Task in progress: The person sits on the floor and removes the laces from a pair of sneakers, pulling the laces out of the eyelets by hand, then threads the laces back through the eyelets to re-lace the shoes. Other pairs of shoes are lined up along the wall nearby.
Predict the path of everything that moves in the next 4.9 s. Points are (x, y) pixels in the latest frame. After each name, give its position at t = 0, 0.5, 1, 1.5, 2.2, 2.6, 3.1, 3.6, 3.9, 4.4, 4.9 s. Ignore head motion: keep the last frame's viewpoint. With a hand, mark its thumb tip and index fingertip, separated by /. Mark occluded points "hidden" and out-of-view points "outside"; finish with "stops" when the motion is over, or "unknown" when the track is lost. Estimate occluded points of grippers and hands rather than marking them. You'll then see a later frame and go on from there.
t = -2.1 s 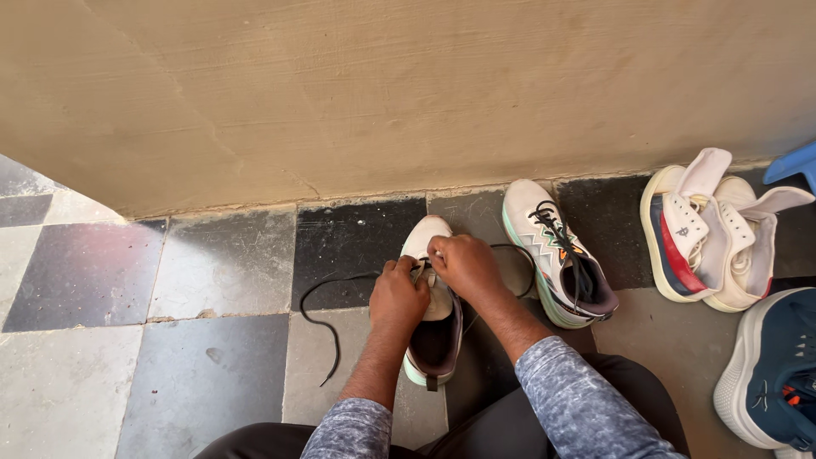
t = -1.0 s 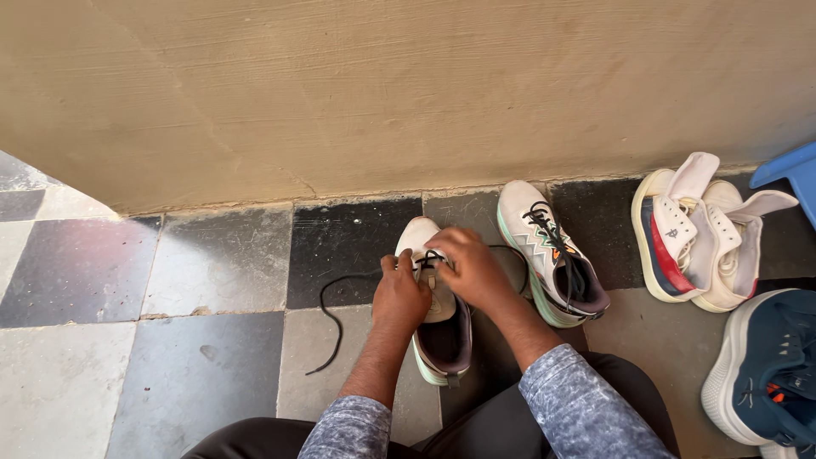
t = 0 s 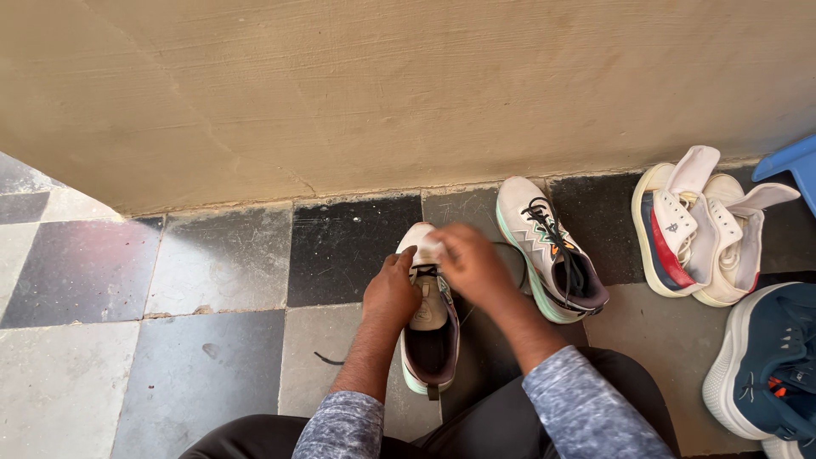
white sneaker with mint-green sole: (430, 307) (430, 308) (429, 309) (430, 310) (431, 299) (451, 305) stops
black shoelace: (426, 269) (426, 269) (430, 268) (426, 270) (437, 266) (472, 279) (462, 269) (463, 267) (464, 266) (461, 268) (458, 269)
left hand: (416, 285)/(410, 245) (414, 288)/(405, 242) (414, 285)/(405, 240) (413, 288)/(400, 238) (415, 278)/(400, 244) (413, 271)/(403, 255) (411, 273)/(402, 272) (449, 254)/(440, 260) (326, 233)/(326, 232) (97, 312)/(54, 277) (412, 259)/(391, 237)
right hand: (436, 253)/(433, 238) (446, 269)/(447, 268) (473, 250)/(471, 231) (447, 267)/(443, 267) (690, 261)/(687, 242) outside (476, 285)/(476, 270) (486, 275)/(487, 272) (480, 272)/(485, 263) (474, 279)/(493, 254) (492, 280)/(491, 278)

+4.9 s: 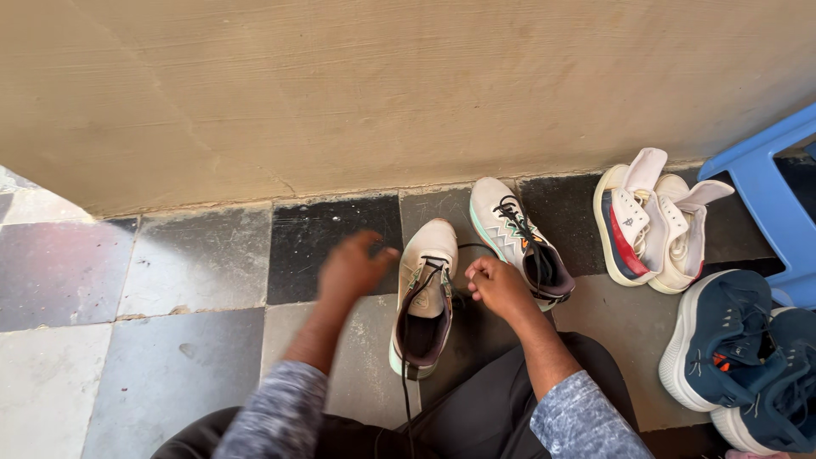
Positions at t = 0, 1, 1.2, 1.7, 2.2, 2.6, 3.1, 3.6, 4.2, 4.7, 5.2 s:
black shoelace: (435, 264) (421, 257) (419, 257) (420, 256) (423, 257) (422, 257) (423, 257) (423, 257) (418, 260) (424, 264) (403, 261)
left hand: (390, 255)/(370, 234) (403, 274)/(395, 265) (401, 277)/(395, 266) (408, 274)/(399, 266) (410, 276)/(400, 267) (408, 279)/(399, 266) (411, 273)/(400, 267) (412, 273)/(401, 269) (404, 270)/(407, 256) (413, 267)/(414, 264) (387, 260)/(387, 258)
right hand: (467, 273)/(466, 272) (491, 304)/(494, 293) (455, 272)/(461, 277) (431, 263)/(438, 267) (455, 269)/(456, 268) (436, 273)/(439, 266) (463, 275)/(469, 287) (430, 280)/(442, 251) (445, 281)/(438, 247) (434, 282)/(438, 243) (433, 279)/(446, 235)

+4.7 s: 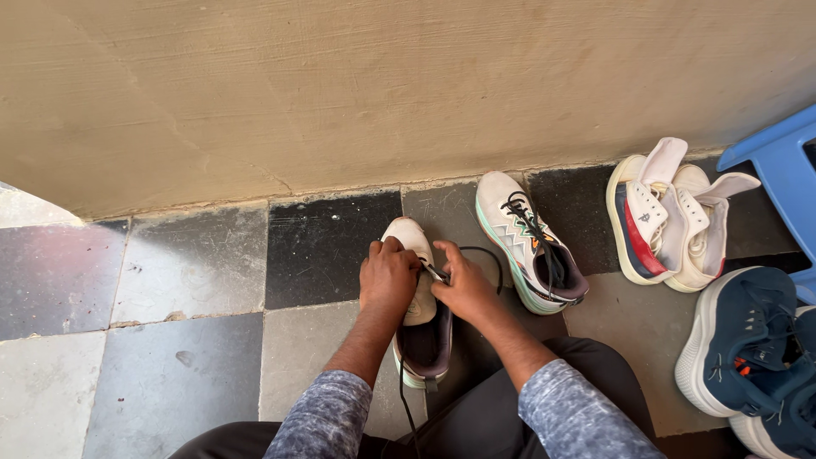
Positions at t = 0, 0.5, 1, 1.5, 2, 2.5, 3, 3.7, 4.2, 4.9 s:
white sneaker with mint-green sole: (421, 303) (416, 307) (418, 308) (416, 309) (404, 305) (406, 307) (405, 307) (404, 308) stops
black shoelace: (426, 266) (404, 263) (425, 269) (418, 268) (389, 259) (407, 266) (406, 265) (402, 264) (375, 271) (398, 271)
left hand: (414, 270)/(415, 266) (386, 263)/(387, 260) (414, 278)/(417, 266) (407, 279)/(404, 276) (347, 245)/(350, 245) (393, 251)/(397, 234) (393, 264)/(392, 260) (378, 249)/(380, 252) (284, 252)/(272, 244) (385, 278)/(386, 278)
right hand: (436, 285)/(441, 244) (436, 282)/(448, 236) (434, 287)/(447, 233) (432, 284)/(447, 231) (425, 283)/(432, 236) (424, 293)/(429, 235) (426, 292)/(429, 236) (424, 291)/(429, 233) stops

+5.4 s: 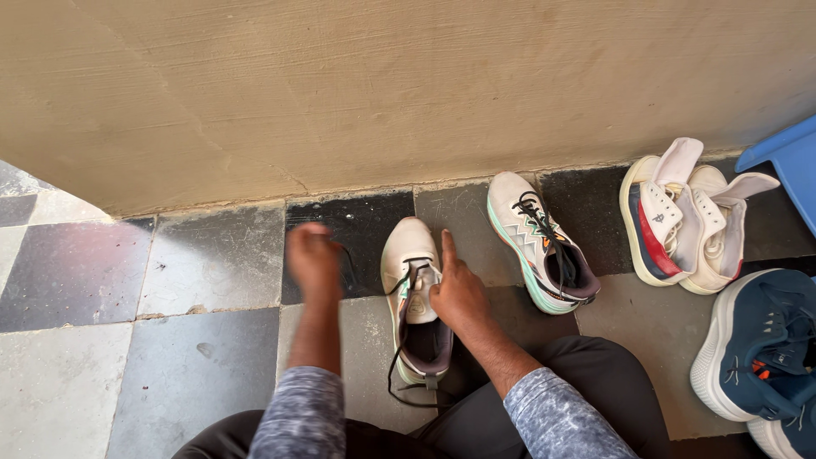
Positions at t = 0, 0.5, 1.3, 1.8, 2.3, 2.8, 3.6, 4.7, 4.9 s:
black shoelace: (408, 270) (404, 250) (404, 258) (414, 268) (410, 291) (421, 321) (414, 279) (411, 262) (421, 255)
left hand: (316, 228)/(320, 230) (292, 175)/(297, 173) (279, 196)/(283, 186) (328, 284)/(336, 328) outside outside (411, 284)/(382, 279) (428, 288)/(408, 252) (428, 288)/(410, 252)
right hand: (437, 286)/(453, 230) (438, 280)/(452, 231) (434, 288)/(433, 280) (473, 271)/(472, 266) (495, 256)/(490, 249) (432, 303)/(442, 263) (433, 297)/(441, 279) (465, 234)/(460, 226) (585, 223)/(575, 213)

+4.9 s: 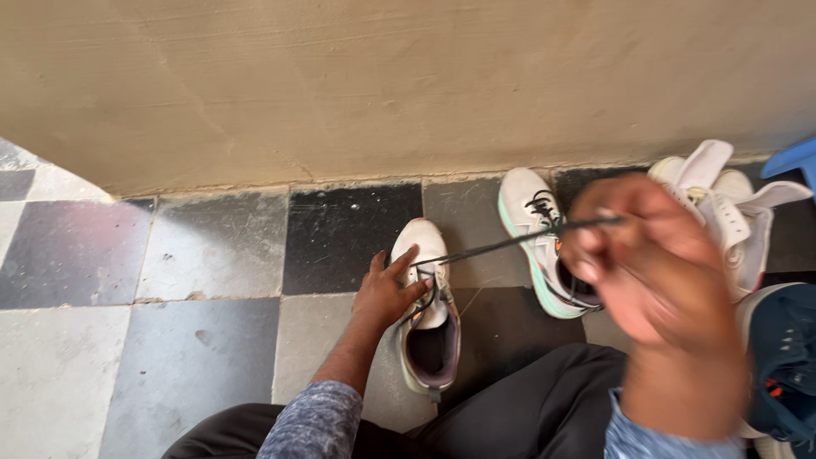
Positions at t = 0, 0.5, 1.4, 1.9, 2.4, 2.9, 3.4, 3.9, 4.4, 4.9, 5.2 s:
white sneaker with mint-green sole: (426, 306) (427, 315) (408, 326) (410, 319) (413, 299) stops
black shoelace: (430, 261) (424, 250) (343, 210) (174, 112) (385, 234) (400, 264) (378, 271) (424, 295) (416, 280) (461, 258) (449, 274)
left hand: (433, 287)/(415, 249) (453, 259)/(452, 273) (266, 124)/(299, 169) (219, 62)/(237, 115) (399, 168)/(400, 223) (288, 162)/(333, 195) (142, 220)/(178, 237) (294, 297)/(288, 256) (154, 230)/(116, 209) (449, 265)/(456, 258) (420, 285)/(428, 283)
right hand: (613, 237)/(602, 225) (471, 247)/(473, 222) (436, 320)/(435, 284) (437, 313)/(436, 277) (453, 270)/(437, 242) (441, 299)/(426, 317) (518, 288)/(508, 296) (532, 275)/(513, 284) (489, 267)/(476, 270) (491, 270)/(476, 279) (504, 260)/(485, 259)

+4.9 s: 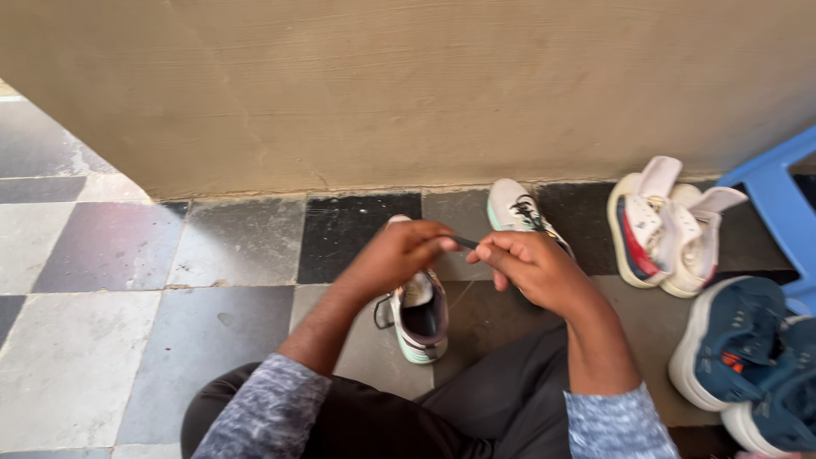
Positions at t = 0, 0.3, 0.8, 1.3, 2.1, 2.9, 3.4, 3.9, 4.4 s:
black shoelace: (460, 241) (451, 256) (439, 285) (436, 247) (449, 269) (440, 281) (435, 263) stops
left hand: (450, 243)/(457, 241) (427, 263)/(433, 266) (451, 284)/(452, 285) (430, 258)/(433, 259) (438, 267)/(440, 264) (443, 275)/(442, 272) (431, 261)/(434, 258) stops
right hand: (485, 251)/(474, 261) (496, 242)/(481, 244) (455, 271)/(451, 266) (482, 245)/(469, 233) (459, 258)/(446, 266) (439, 291)/(433, 297) (441, 270)/(438, 261) stops

